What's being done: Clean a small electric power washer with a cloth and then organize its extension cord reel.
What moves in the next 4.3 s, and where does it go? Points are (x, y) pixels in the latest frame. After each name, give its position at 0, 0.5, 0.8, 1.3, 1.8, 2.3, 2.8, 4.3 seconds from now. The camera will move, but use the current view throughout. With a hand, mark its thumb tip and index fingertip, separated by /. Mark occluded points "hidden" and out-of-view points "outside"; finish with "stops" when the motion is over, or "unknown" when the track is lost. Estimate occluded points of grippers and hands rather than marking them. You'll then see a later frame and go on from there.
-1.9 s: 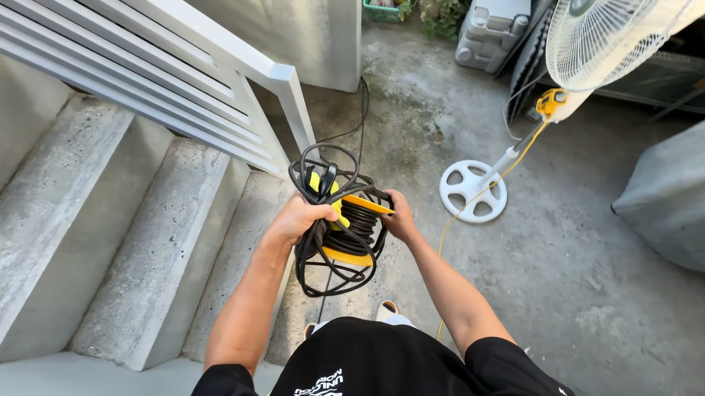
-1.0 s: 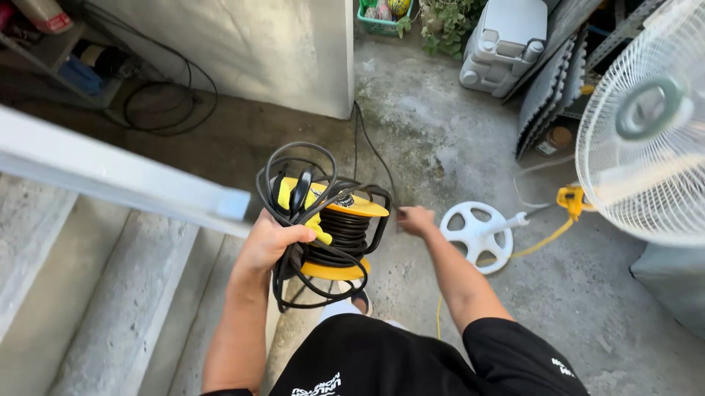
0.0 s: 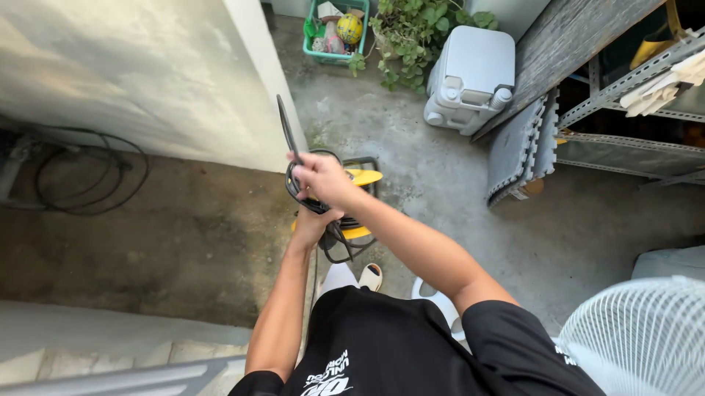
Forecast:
yellow extension reel with black cord: (346, 205) (383, 91) (362, 11) outside (385, 13) outside outside outside
gray and yellow cloth: (312, 195) (363, 68) outside outside outside outside outside outside
left hand: (341, 212)/(326, 182) (374, 76)/(372, 72) outside outside outside outside outside outside
right hand: (297, 169)/(289, 156) (460, 64)/(459, 59) (383, 136)/(390, 109) (443, 25)/(457, 40) (386, 11)/(375, 6) (422, 63)/(420, 69) outside (403, 83)/(393, 79)

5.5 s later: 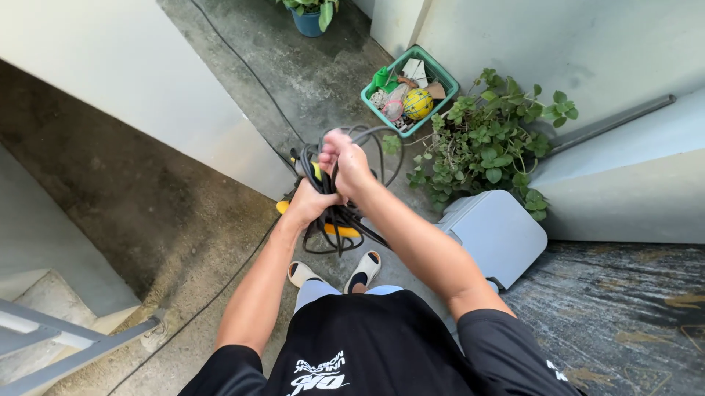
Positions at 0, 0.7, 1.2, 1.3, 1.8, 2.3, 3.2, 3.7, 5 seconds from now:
yellow extension reel with black cord: (331, 207) (310, 217) (289, 212) (284, 216) (217, 253) (133, 334) outside outside outside
gray and yellow cloth: (315, 173) (267, 200) (261, 185) (258, 190) (222, 230) (94, 329) outside outside outside
left hand: (344, 199)/(339, 184) (285, 224)/(282, 211) (275, 207)/(275, 195) (269, 209)/(269, 196) (232, 263)/(232, 257) (145, 340)/(147, 320) outside outside outside
right hand: (343, 127)/(340, 140) (330, 205)/(326, 190) (403, 236)/(414, 252) (409, 219)/(412, 246) (301, 265)/(311, 259) (46, 347)/(47, 335) outside outside outside

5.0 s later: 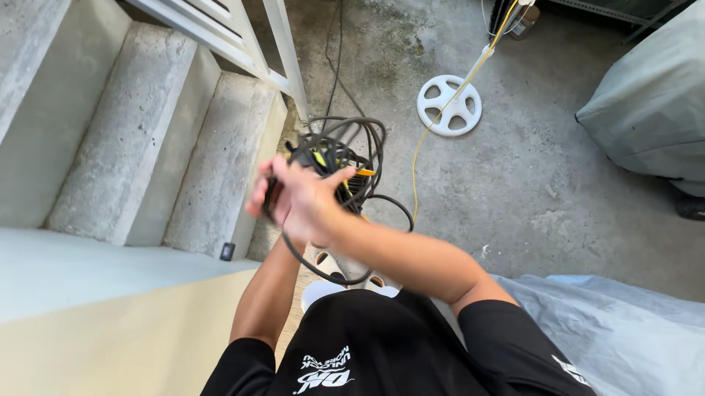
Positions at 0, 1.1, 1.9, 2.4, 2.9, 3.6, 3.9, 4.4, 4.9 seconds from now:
yellow extension reel with black cord: (339, 176) (304, 253) (304, 279) (307, 290) (322, 303) (329, 265) (315, 236) (266, 193) (189, 157)
gray and yellow cloth: (319, 163) (284, 235) (279, 264) (289, 269) (302, 281) (300, 253) (282, 223) (217, 174) (145, 141)
left hand: (341, 180)/(339, 173) (298, 232)/(300, 238) (282, 250)/(291, 253) (302, 263)/(308, 263) (299, 273)/(318, 272) (284, 232)/(305, 242) (254, 204)/(281, 214) (222, 155)/(240, 163) (141, 122)/(159, 131)
right hand: (281, 158)/(266, 169) (326, 207)/(321, 213) (384, 279)/(400, 288) (331, 241)/(326, 242) (305, 240)/(308, 241) (352, 290)/(352, 272) (381, 205)/(381, 213) outside/(152, 18) (142, 28)/(167, 51)

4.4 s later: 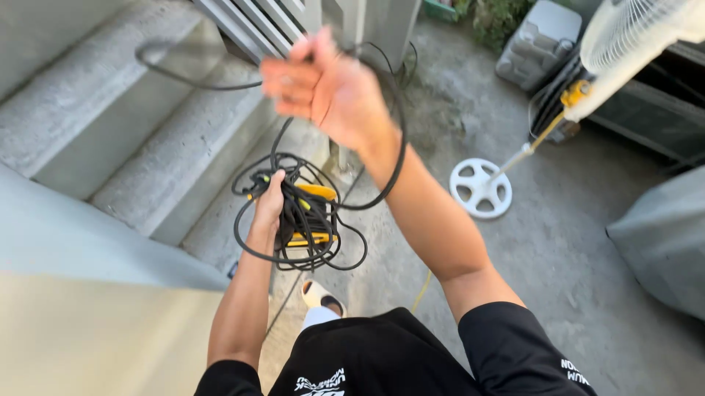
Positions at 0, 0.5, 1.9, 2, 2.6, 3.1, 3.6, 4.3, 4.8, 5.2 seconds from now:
yellow extension reel with black cord: (305, 216) (249, 172) (174, 119) (177, 114) (173, 109) stops
gray and yellow cloth: (270, 187) (218, 144) (146, 84) (149, 81) (138, 62) (118, 48) (118, 60) (192, 145) (188, 153) (194, 164)
left hand: (280, 172)/(292, 183) (221, 128)/(232, 138) (157, 77)/(158, 90) (163, 75)/(164, 88) (170, 69)/(148, 64) (122, 35)/(119, 45) (122, 51)/(115, 64) (194, 133)/(191, 153) (187, 147)/(187, 162) (191, 152)/(191, 167)
right hand: (331, 35)/(297, 55) (257, 58)/(268, 79) (256, 105)/(260, 118) (256, 114)/(259, 126) (264, 119)/(268, 124) (257, 100)/(255, 104) (211, 97)/(221, 100) (167, 72)/(175, 74) (251, 202)/(254, 205) (230, 124)/(225, 125)

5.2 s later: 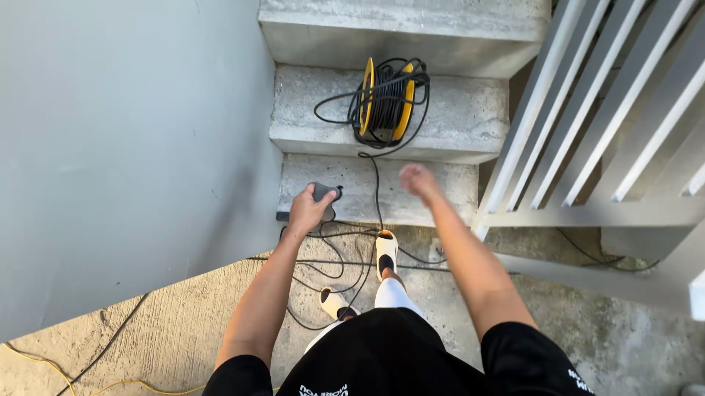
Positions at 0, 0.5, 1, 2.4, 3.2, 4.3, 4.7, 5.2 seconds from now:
yellow extension reel with black cord: (386, 100) (386, 97) (396, 111) (397, 139) (392, 315) (506, 221) (498, 187) (490, 193)
gray and yellow cloth: (324, 199) (351, 144) (342, 152) (376, 163) (323, 302) (428, 165) (420, 149) (358, 181)
left hand: (334, 192)/(321, 194) (359, 142)/(345, 145) (351, 144)/(340, 152) (379, 147)/(369, 153) (331, 290)/(331, 270) (439, 156)/(445, 148) (427, 148)/(429, 146) (387, 191)/(382, 187)
right hand: (404, 176)/(402, 169) (417, 80)/(411, 57) (433, 69)/(433, 66) (404, 139)/(411, 140) (424, 325)/(434, 314) (533, 231)/(544, 223) (520, 197)/(529, 194) (512, 201)/(516, 200)

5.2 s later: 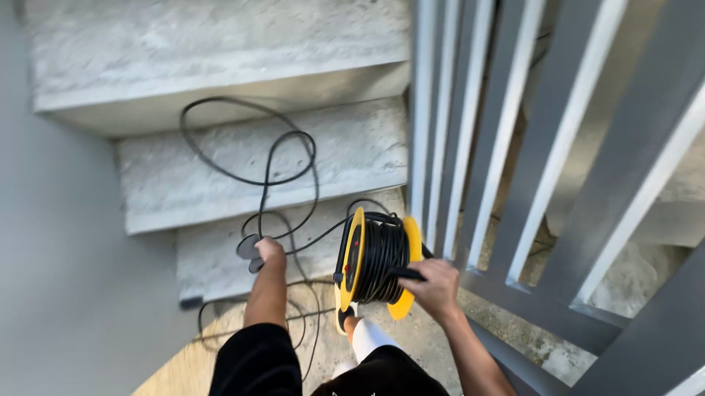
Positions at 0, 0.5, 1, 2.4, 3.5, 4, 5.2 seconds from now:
yellow extension reel with black cord: (380, 262) (296, 353) outside (345, 327) (251, 194) (242, 174) (271, 201)
gray and yellow cloth: (252, 251) outside outside (71, 308) (194, 264) (296, 268) (277, 213)
left hand: (289, 254)/(285, 248) (230, 380)/(230, 376) outside outside (204, 275)/(193, 256) (307, 256)/(286, 222) (284, 184)/(278, 176)
right hand: (401, 275)/(405, 272) (336, 334)/(344, 321) outside (366, 330)/(367, 322) (273, 153)/(282, 148) (257, 125)/(265, 132) (280, 170)/(275, 165)

